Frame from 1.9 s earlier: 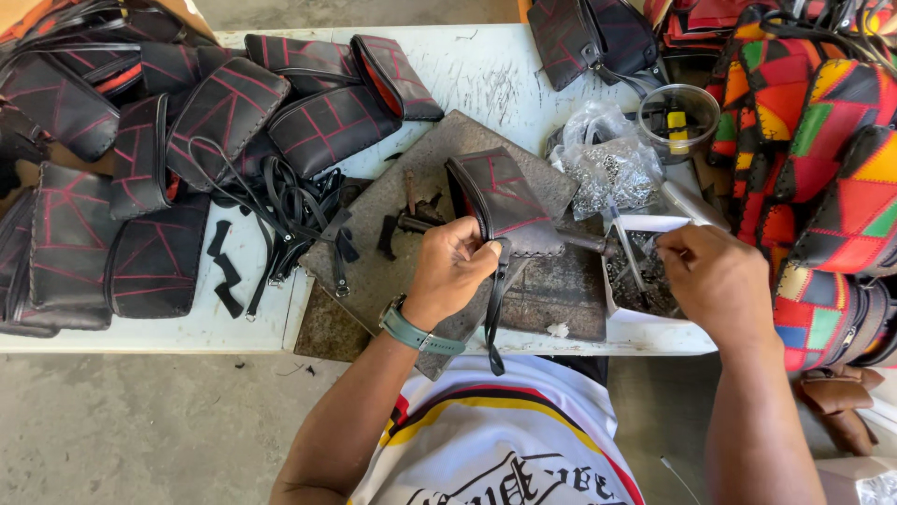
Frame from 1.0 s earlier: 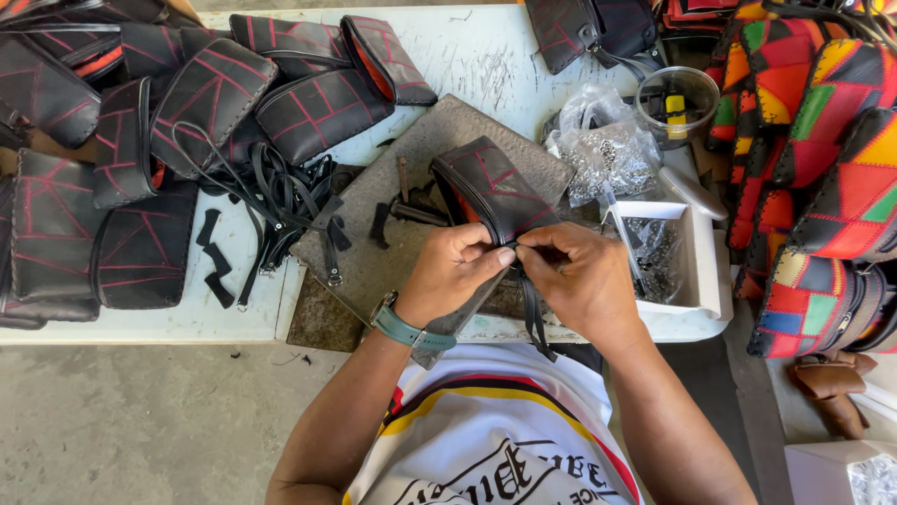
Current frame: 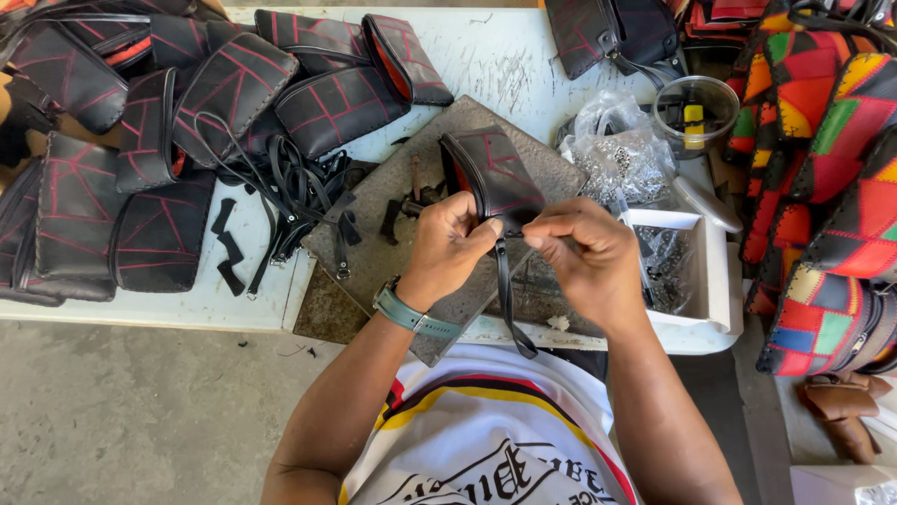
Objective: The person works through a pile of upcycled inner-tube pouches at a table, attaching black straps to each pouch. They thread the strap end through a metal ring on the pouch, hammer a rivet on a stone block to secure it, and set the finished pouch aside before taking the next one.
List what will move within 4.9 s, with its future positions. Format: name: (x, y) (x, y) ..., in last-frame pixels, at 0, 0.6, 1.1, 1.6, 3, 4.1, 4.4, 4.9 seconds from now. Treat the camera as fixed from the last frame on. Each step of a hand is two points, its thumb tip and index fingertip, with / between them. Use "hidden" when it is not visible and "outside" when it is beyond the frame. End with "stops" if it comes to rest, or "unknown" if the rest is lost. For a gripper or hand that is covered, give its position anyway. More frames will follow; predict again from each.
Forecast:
black pouch with red stitching and wrist strap: (493, 175) (470, 177) (460, 210) (493, 245) (505, 197) (509, 199) (525, 204) (532, 205)
left hand: (502, 224)/(484, 236) (514, 247)/(504, 247) (542, 273)/(534, 270) (479, 226)/(461, 250) (495, 218)/(504, 211) (495, 215)/(503, 215) (510, 227)/(499, 234) (512, 224)/(492, 235)
right hand: (529, 237)/(528, 230) (529, 246)/(564, 218) (555, 259)/(568, 208) (524, 306)/(496, 285) (507, 228)/(512, 214) (515, 225)/(526, 205) (529, 207)/(539, 183) (523, 213)/(535, 182)

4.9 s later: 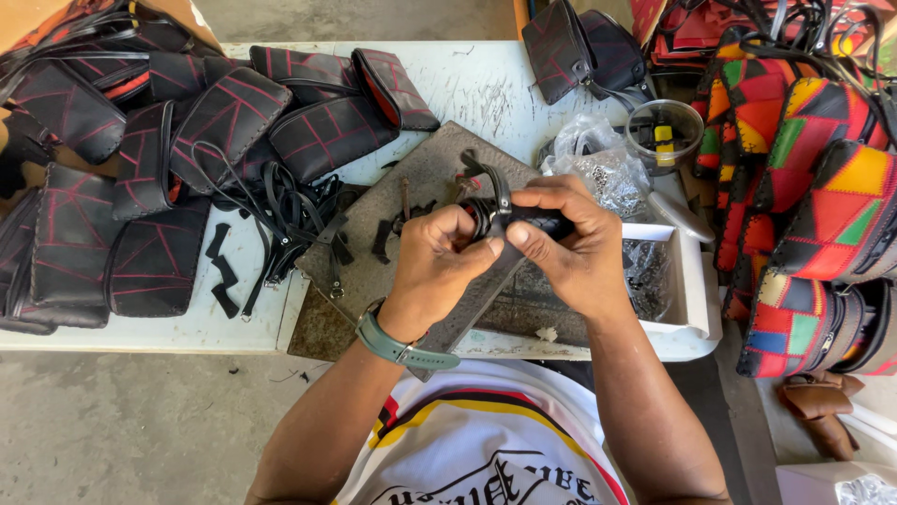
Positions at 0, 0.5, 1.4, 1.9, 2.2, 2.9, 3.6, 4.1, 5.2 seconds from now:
black pouch with red stitching and wrist strap: (516, 222) (510, 220) (525, 224) (504, 216) (483, 220) (463, 211) (466, 216) (496, 213) (524, 211)
left hand: (498, 241)/(479, 251) (485, 231)/(489, 229) (498, 245)/(485, 245) (482, 204)/(476, 207) (450, 196)/(457, 197) (424, 173)/(428, 174) (440, 199)/(440, 198) (468, 216)/(466, 216) (529, 259)/(520, 250)
right hand: (507, 230)/(518, 201) (509, 217)/(519, 186) (513, 240)/(523, 197) (554, 203)/(576, 168) (645, 258)/(644, 263) (636, 282)/(637, 279) (636, 278)/(636, 274) (605, 232)/(607, 222) (541, 256)/(551, 245)

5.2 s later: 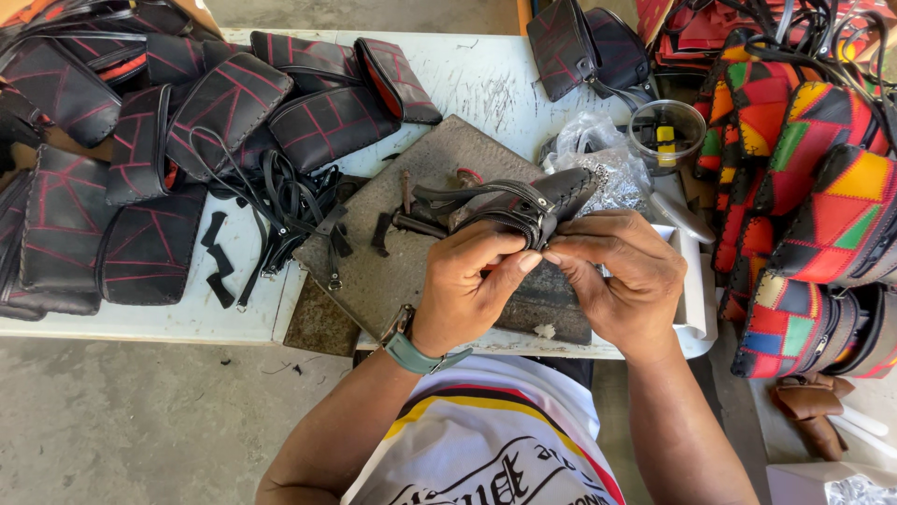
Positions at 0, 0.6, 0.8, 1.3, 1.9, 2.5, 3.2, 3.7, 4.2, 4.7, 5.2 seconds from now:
black pouch with red stitching and wrist strap: (530, 208) (530, 211) (520, 233) (526, 278) (520, 382) (503, 376) (518, 362) (495, 371) (471, 386) (487, 356) (380, 427)
left hand: (533, 256)/(524, 246) (534, 263)/(524, 250) (543, 284)/(538, 271) (566, 336)/(557, 318) (540, 329)/(522, 329) (521, 317)/(520, 321) (427, 277)/(413, 244) (422, 207)/(423, 189) (388, 148)/(375, 152) (402, 159)/(379, 173) (412, 207)/(410, 201)
right hand: (545, 253)/(555, 243) (539, 253)/(553, 238) (566, 271)/(607, 202) (572, 311)/(584, 263) (572, 443)/(575, 367) (551, 422)/(572, 353) (567, 409)/(599, 344) (540, 432)/(571, 359) (515, 449)/(542, 374) (570, 377)/(573, 348) (436, 479)/(447, 414)

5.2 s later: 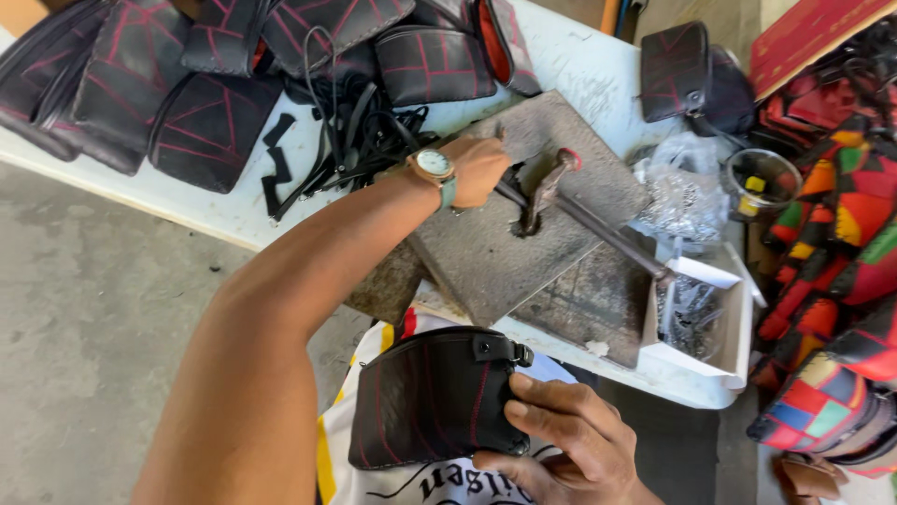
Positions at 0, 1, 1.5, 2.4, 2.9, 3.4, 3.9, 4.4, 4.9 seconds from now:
black pouch with red stitching and wrist strap: (435, 397) (364, 337) (365, 336) (388, 342) (383, 337) (385, 334) (386, 339) stops
metal claw hammer with red-tipped head: (589, 222) (589, 222) (589, 222) (575, 212) (644, 167) (595, 199) (561, 221) (562, 244) (562, 244)
steel rivet-setting punch: (510, 191) (405, 208) (338, 243) (383, 308) (387, 305) (389, 298) (386, 307) (386, 307) hidden
left hand: (482, 181)/(481, 174) (426, 222)/(424, 204) (367, 260)/(364, 261) (391, 318)/(387, 299) (392, 315)/(386, 295) (393, 312)/(385, 292) (392, 319)/(384, 295) (393, 319)/(388, 299) (384, 319)/(392, 307)
right hand: (481, 466)/(514, 406) (395, 385)/(396, 352) (395, 374)/(397, 334) (580, 234)/(601, 212) (566, 232)/(588, 212) (679, 297)/(719, 264) (571, 242)/(573, 208) (506, 373)/(518, 366) (431, 388)/(463, 350)

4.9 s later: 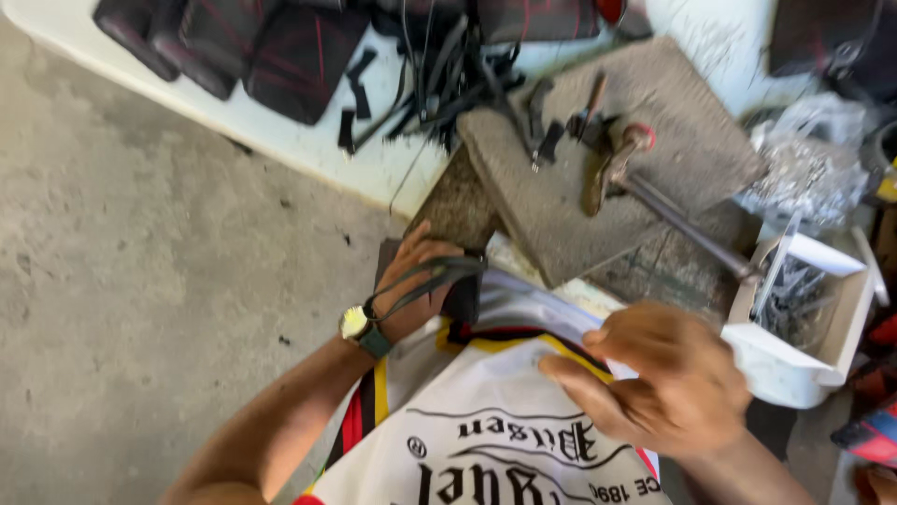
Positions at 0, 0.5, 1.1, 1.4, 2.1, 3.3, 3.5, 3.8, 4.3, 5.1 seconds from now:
black pouch with red stitching and wrist strap: (451, 292) (461, 295) (442, 277) (454, 283) (459, 276) (450, 274) (451, 278) (452, 276) (457, 280) (447, 267)
metal claw hammer with red-tipped head: (666, 210) (666, 210) (666, 210) (666, 210) (666, 210) (632, 197) outside (608, 217) (641, 199) (759, 255)
steel rivet-setting punch: hidden hidden (227, 226) (439, 251) (453, 237) (452, 237) (455, 238) (453, 239) (461, 246) (422, 227)
left hand: (454, 269)/(464, 258) (448, 275)/(461, 262) (252, 213)/(252, 213) (451, 265)/(449, 257) (465, 258)/(462, 242) (460, 255)/(464, 241) (460, 257)/(463, 240) (459, 257)/(458, 239) (472, 255)/(473, 236) (443, 233)/(441, 233)
right hand: (514, 341)/(554, 307) (461, 336)/(487, 293) (449, 321)/(442, 286) (455, 317)/(454, 284) (454, 315)/(448, 282) (661, 231)/(665, 186) (863, 212)/outside (622, 244)/(630, 207) (661, 226)/(674, 187) (449, 327)/(435, 311)

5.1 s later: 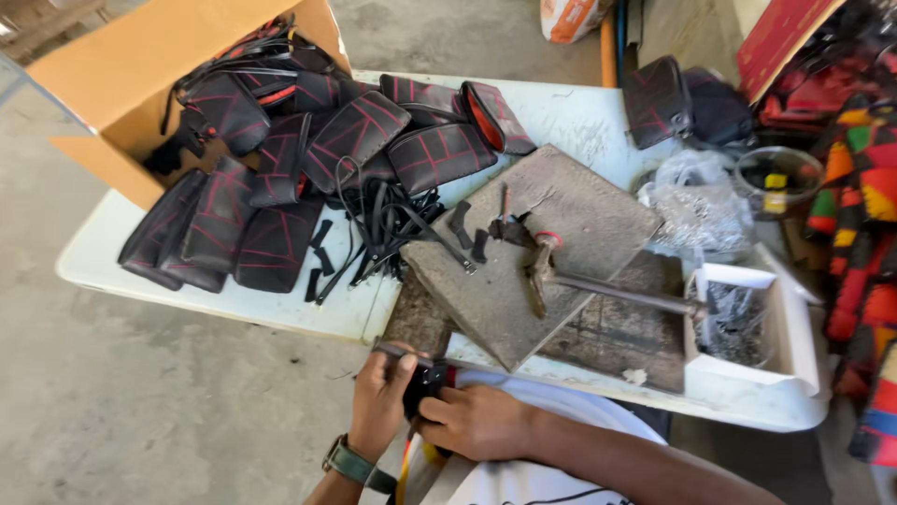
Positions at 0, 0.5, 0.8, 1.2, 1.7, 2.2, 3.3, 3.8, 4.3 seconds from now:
black pouch with red stitching and wrist strap: (425, 386) (574, 311) (578, 274) (518, 246) (496, 251) (521, 242) (617, 114) (616, 101) (632, 86)
steel rivet-setting punch: (401, 353) (463, 217) hidden hidden hidden hidden (484, 244) stops
black pouch with red stitching, no strap: (496, 118) (496, 118) (496, 118) (496, 118) (496, 118) (496, 118) (496, 118) (505, 109) (576, 119)
left hand: (413, 354)/(414, 355) (481, 262)/(470, 254) (490, 247)/(480, 246) (480, 243)/(462, 205) (464, 240)/(437, 195) (500, 255)/(479, 177) (507, 150)/(475, 117) (517, 131)/(499, 108) (525, 155)/(520, 134)
right hand: (439, 446)/(423, 434) (619, 383)/(617, 354) (605, 337)/(614, 319) (622, 311)/(619, 267) (605, 300)/(587, 250) (575, 291)/(578, 247) (636, 137)/(649, 128) (633, 120)/(654, 109) (638, 138)/(665, 97)

